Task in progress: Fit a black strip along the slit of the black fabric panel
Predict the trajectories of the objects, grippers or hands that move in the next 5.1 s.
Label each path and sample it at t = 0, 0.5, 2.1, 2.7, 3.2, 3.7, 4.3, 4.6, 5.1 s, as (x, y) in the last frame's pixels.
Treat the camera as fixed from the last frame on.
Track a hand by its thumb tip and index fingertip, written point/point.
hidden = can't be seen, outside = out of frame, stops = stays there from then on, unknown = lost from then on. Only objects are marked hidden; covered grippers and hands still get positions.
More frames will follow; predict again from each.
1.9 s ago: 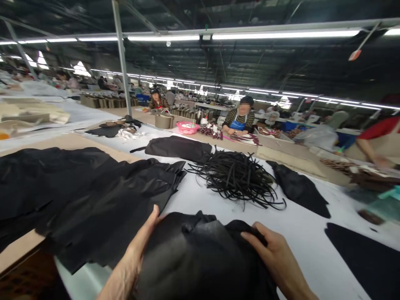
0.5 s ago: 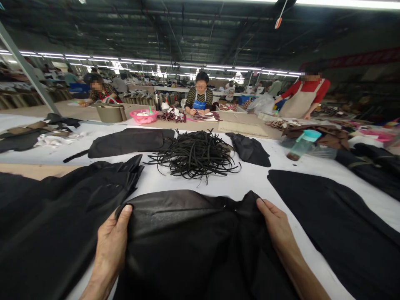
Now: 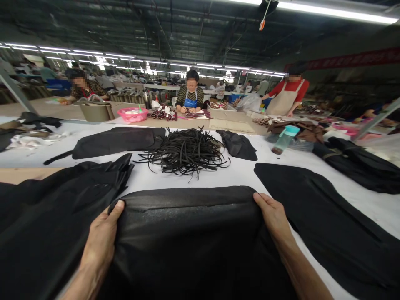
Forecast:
black fabric panel with slit: (191, 246) (192, 256) hidden hidden (186, 273) (187, 269) (189, 273) (192, 274) (199, 268)
left hand: (126, 202)/(127, 200) (139, 201)/(139, 205) unknown
right hand: (253, 194)/(255, 205) (245, 200)/(248, 210) unknown

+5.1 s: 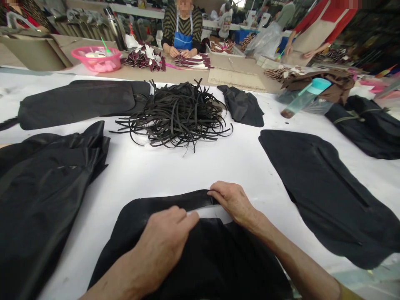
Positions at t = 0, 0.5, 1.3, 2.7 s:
black fabric panel with slit: (197, 258) (206, 258) (188, 259) (187, 246)
left hand: (182, 220)/(195, 217) (193, 232)/(201, 228) (136, 207)/(146, 203) unknown
right hand: (209, 193)/(210, 195) (213, 188)/(214, 191) (227, 193)/(225, 194) (249, 199)/(245, 197)

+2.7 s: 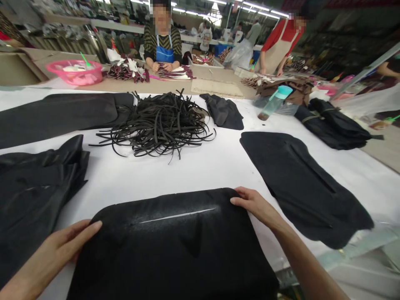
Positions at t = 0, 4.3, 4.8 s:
black fabric panel with slit: (175, 254) (111, 259) (138, 257)

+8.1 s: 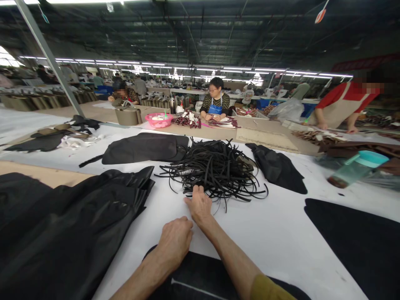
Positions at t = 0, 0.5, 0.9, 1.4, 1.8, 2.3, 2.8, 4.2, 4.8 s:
thin black strip: hidden (192, 214) (215, 231) (246, 242) outside outside outside outside outside
thin black strip: hidden hidden (212, 248) (264, 255) outside outside outside hidden hidden
left hand: (187, 231)/(189, 236) (184, 223)/(195, 213) (202, 232)/(218, 223) (207, 243)/(213, 245) outside outside outside (180, 285)/outside (169, 288)/outside
right hand: (188, 198)/(194, 193) (195, 217)/(196, 220) (221, 264)/(226, 274) (309, 230)/(305, 239) outside outside outside outside outside

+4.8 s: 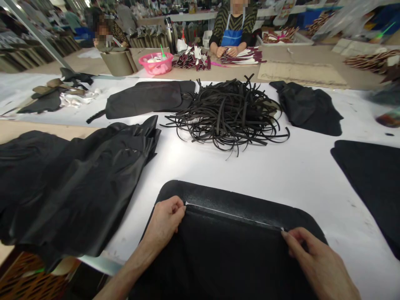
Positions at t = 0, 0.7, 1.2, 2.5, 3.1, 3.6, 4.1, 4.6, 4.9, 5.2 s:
thin black strip: hidden hidden outside hidden (244, 252) (234, 253) (238, 215) (236, 211) stops
left hand: (183, 207)/(183, 214) (182, 206)/(181, 211) (203, 233)/(222, 223) (175, 226)/(189, 212) (233, 269)/(246, 251) (231, 243)/(232, 253) (192, 197)/(192, 204) (182, 197)/(185, 202) (180, 199)/(183, 203) (180, 200)/(183, 203)
right hand: (285, 232)/(290, 249) (286, 232)/(295, 246) (288, 258)/(263, 228) (302, 264)/(279, 235) outside/(236, 211) (231, 290)/(224, 237) (293, 227)/(290, 240) (287, 220)/(287, 229) (285, 220)/(287, 230) (284, 219)/(287, 232)

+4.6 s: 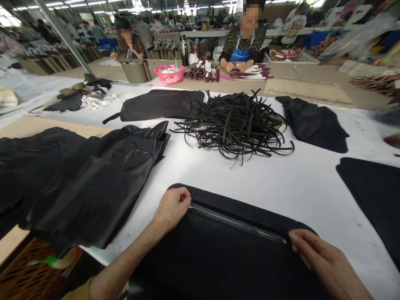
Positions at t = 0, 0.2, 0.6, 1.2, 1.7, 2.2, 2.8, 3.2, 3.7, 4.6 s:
left hand: (187, 200)/(189, 204) (185, 201)/(188, 205) (184, 202)/(187, 205) (186, 201)/(186, 205) (190, 205)/(196, 205) (185, 213)/(204, 206) (188, 216)/(214, 210) (182, 212)/(201, 202) (219, 229)/(237, 218) (178, 218)/(196, 205)
right hand: (290, 232)/(290, 242) (288, 231)/(290, 244) (287, 231)/(290, 245) (288, 229)/(293, 245) (291, 232)/(293, 244) (292, 234)/(295, 246) (290, 235)/(298, 243) (304, 238)/(302, 242) (266, 241)/(253, 223) (302, 255)/(281, 234)

